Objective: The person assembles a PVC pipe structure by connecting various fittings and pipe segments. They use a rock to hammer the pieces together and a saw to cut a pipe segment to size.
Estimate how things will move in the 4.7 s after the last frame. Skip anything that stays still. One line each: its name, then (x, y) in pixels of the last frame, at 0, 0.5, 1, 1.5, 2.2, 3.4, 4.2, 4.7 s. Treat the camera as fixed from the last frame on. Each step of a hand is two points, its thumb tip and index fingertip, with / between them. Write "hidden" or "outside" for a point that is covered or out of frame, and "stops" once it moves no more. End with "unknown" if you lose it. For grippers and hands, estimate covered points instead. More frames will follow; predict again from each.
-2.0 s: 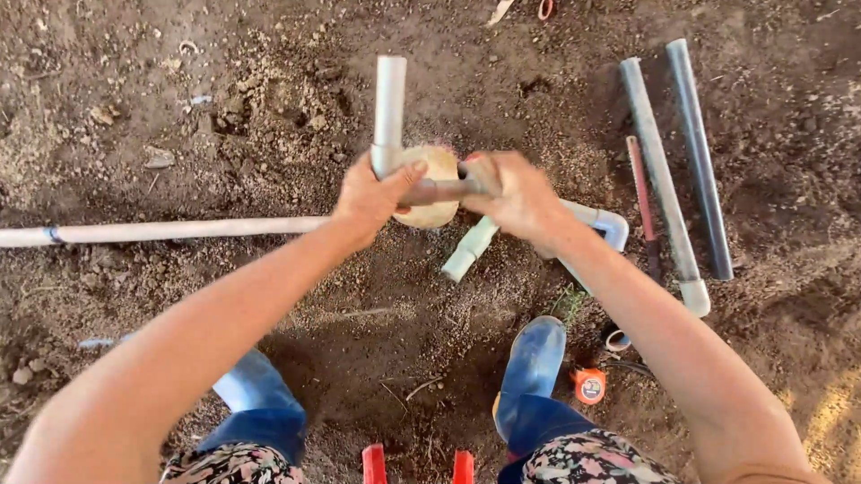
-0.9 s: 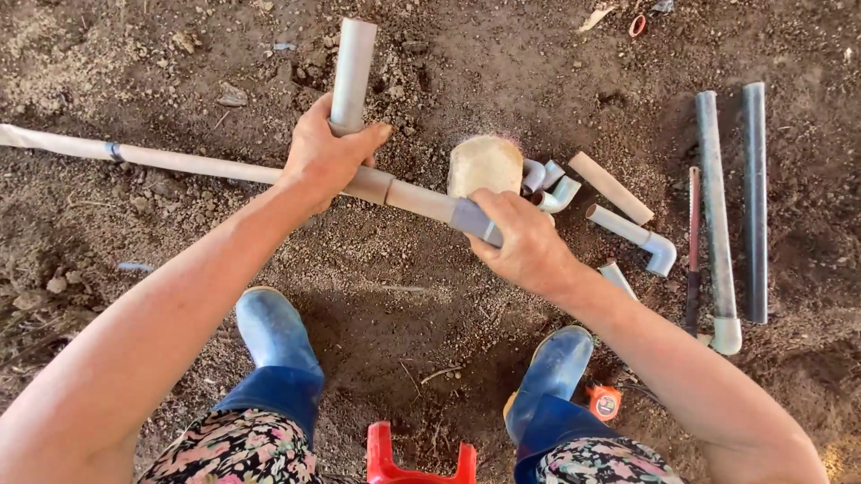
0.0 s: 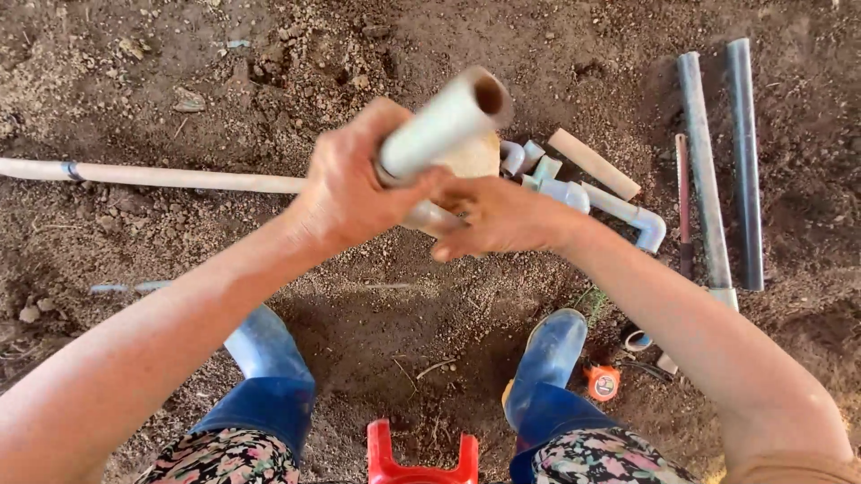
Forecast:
grey PVC elbow with short pipe: (425, 215) (405, 221) (397, 268) (427, 280) (449, 230) (435, 214) (452, 225) (454, 229)
short pale grey PVC pipe: (444, 124) (417, 122) (394, 180) (353, 68) (430, 165) stops
small blue-grey PVC elbow: (511, 156) (511, 156) (511, 156) (511, 156) (511, 156) (522, 144) (457, 187) (461, 194)
left hand: (432, 171)/(413, 133) (419, 167)/(399, 148) (425, 179)/(412, 171) (412, 66)/(379, 42) (449, 228)/(429, 173) (433, 216)/(418, 187) (445, 229)/(443, 195) (452, 232)/(453, 196)
right hand: (444, 258)/(440, 221) (413, 242)/(420, 229) (428, 284)/(429, 274) (453, 292)/(461, 282) (453, 273)/(466, 240) (520, 157)/(524, 139) (460, 187)/(459, 170) (453, 202)/(447, 173)

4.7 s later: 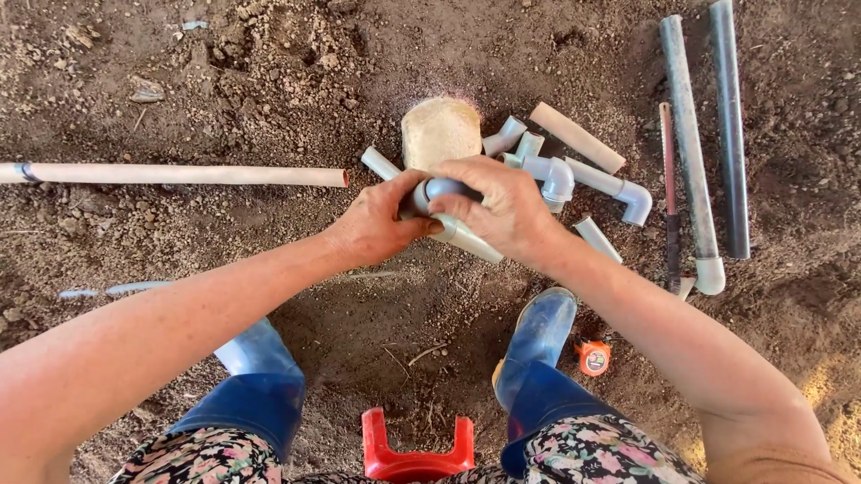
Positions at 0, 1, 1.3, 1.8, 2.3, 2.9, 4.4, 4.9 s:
grey PVC elbow with short pipe: (441, 225) (419, 201) (416, 199) (406, 196) (404, 198) (418, 202) (430, 199) (439, 182)
blue-grey threaded elbow with pipe stub: (554, 176) (554, 176) (554, 176) (562, 161) (589, 150) (553, 145) (533, 201) (533, 201)
small blue-grey PVC elbow: (445, 191) (556, 140) (559, 151) stops
PVC pipe with blue-grey elbow end: (611, 186) (611, 186) (611, 186) (611, 186) (611, 186) hidden (595, 174) (612, 137)
left hand: (440, 228)/(439, 189) (418, 204)/(404, 172) (417, 199)/(399, 170) (403, 195)/(384, 167) (396, 203)/(383, 170) (416, 205)/(402, 179) (427, 198)/(414, 168) (437, 183)/(422, 151)
right hand: (437, 200)/(430, 169) (570, 130)/(571, 136) (574, 143)/(574, 128) (547, 173)/(554, 143) (583, 141)/(595, 121) (543, 151)/(555, 116) (602, 191)/(608, 170) (593, 134)/(600, 116)

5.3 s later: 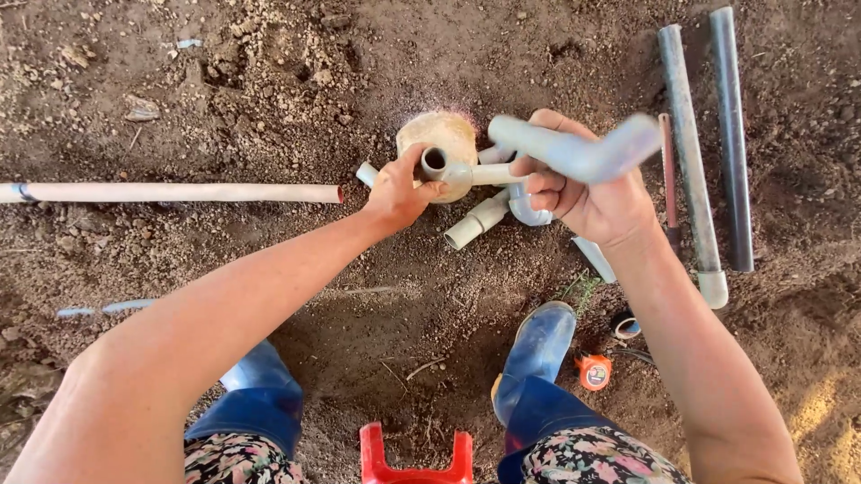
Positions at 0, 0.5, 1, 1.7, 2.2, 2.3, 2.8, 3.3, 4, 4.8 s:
grey PVC elbow with short pipe: (461, 175) (450, 170) (449, 172) (438, 170) (466, 172) (469, 167) (469, 165) (469, 163) (465, 163) (472, 157)
PVC pipe with blue-grey elbow end: (572, 152) (521, 138) (493, 138) (472, 117) (470, 130) (470, 129) (460, 142) (462, 126) (459, 117) (451, 105)
left hand: (452, 189)/(440, 153) (459, 177)/(453, 143) (458, 175)/(452, 145) (448, 168)/(445, 136) (451, 176)/(440, 147) (450, 175)/(440, 148) (451, 165)/(439, 156) (443, 175)/(438, 147) (469, 155)/(452, 107) (454, 145)/(448, 102)
right hand: (561, 155)/(539, 120) (468, 148)/(476, 127) (443, 153)/(458, 131) (434, 146)/(447, 136) (474, 159)/(458, 86) (471, 155)/(456, 106) (451, 142)/(460, 98) (515, 89)/(517, 29) (487, 172)/(478, 149) (511, 178)/(501, 121)

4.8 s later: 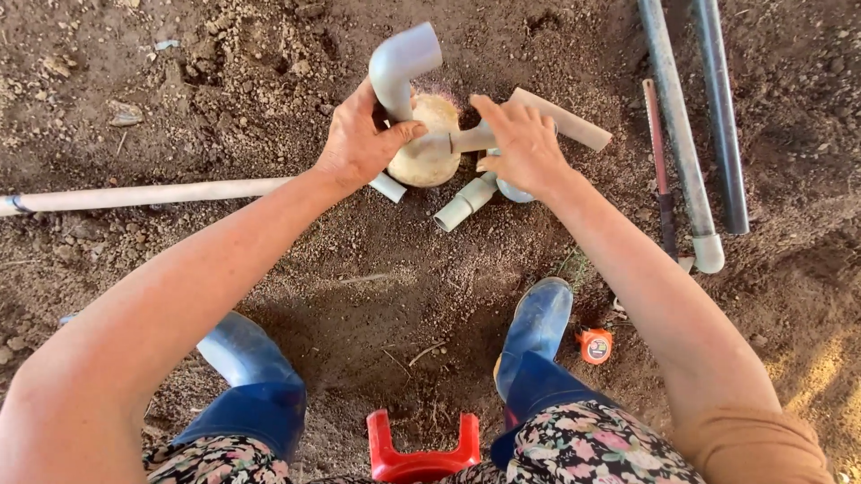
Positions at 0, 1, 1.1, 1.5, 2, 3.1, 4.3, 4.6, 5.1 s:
grey PVC elbow with short pipe: (443, 142) (445, 158) (442, 168) (416, 206) (405, 204) (480, 149) (433, 179) (433, 193) (421, 181)
PVC pipe with blue-grey elbow end: (394, 87) (405, 95) (417, 97) (434, 99) (435, 90) (363, 83) (333, 151) stops
left hand: (420, 131)/(410, 87) (446, 127)/(436, 74) (456, 130)/(450, 78) (483, 121)/(463, 114) (481, 105)/(466, 79) (422, 31)/(418, 33) (454, 152)/(443, 87) (460, 139)/(435, 121) (439, 117)/(413, 91)
right hand: (486, 161)/(471, 103) (471, 167)/(459, 138) (455, 189)/(449, 154) (423, 242)/(420, 210) (415, 242)/(411, 222) (481, 187)/(487, 147) (432, 222)/(441, 191) (431, 231)/(440, 200) (427, 210)/(443, 184)

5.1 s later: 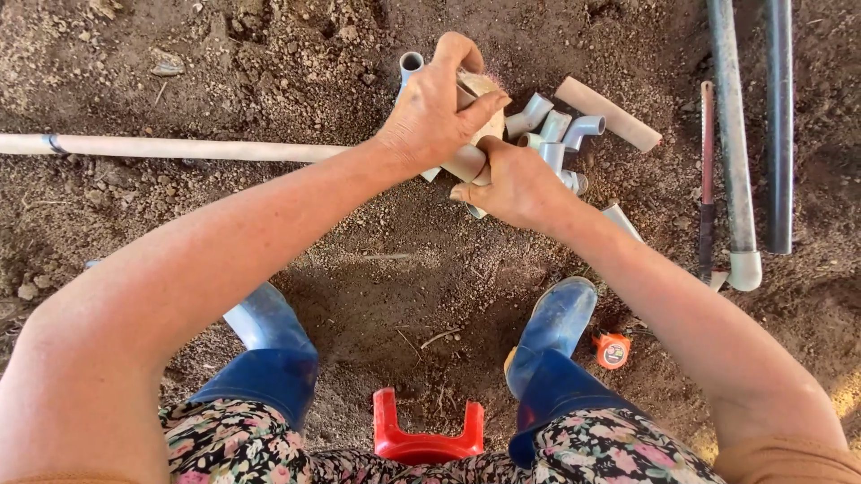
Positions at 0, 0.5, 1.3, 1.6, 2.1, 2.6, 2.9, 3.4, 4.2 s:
grey PVC elbow with short pipe: (465, 161) (435, 131) (516, 132) (437, 140) (456, 167) (433, 155) (425, 158) (422, 158) (413, 158)
long white hose with blue band: (186, 149) (186, 149) (160, 141) (151, 154) (117, 141) (112, 183) stops
left hand: (497, 94)/(475, 63) (461, 42)/(454, 50) (342, 163)/(330, 132) (358, 166)/(347, 129) (353, 150)/(340, 117) (353, 170)/(332, 154) (356, 172)/(334, 157) (354, 178)/(338, 160) (348, 174)/(353, 147)
right hand: (465, 192)/(484, 167) (496, 139)/(499, 79) (519, 96)/(498, 115) (422, 191)/(435, 116) (458, 191)/(449, 143) (448, 171)/(426, 137) (447, 172)/(418, 139) (444, 168)/(414, 137) (428, 161)/(406, 137)

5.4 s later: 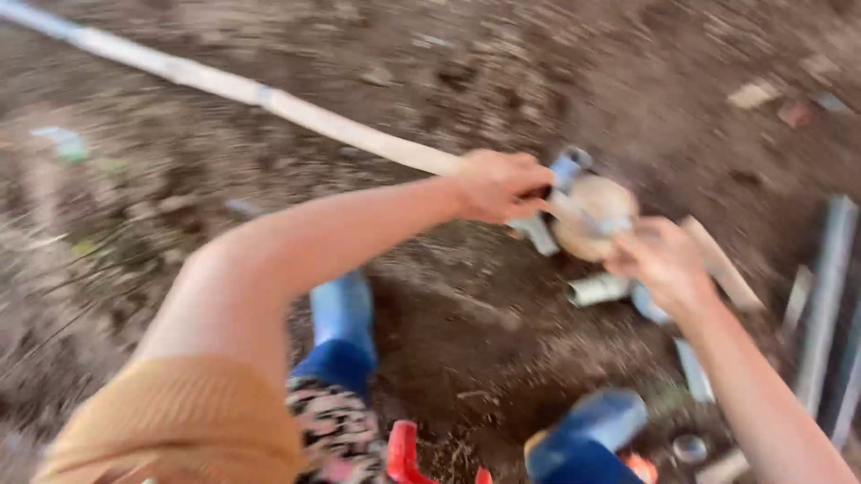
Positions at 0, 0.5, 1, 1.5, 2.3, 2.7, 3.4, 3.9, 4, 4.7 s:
left hand: (546, 213)/(549, 190) (530, 215)/(538, 186) (517, 223)/(526, 189) (515, 225)/(518, 202) (518, 224)/(529, 202) (517, 224)/(526, 202) (518, 223)/(508, 193) stops
right hand: (627, 242)/(635, 238) (613, 232)/(637, 228) (605, 234)/(648, 213) (608, 235)/(638, 219) (618, 228)/(640, 216) stops

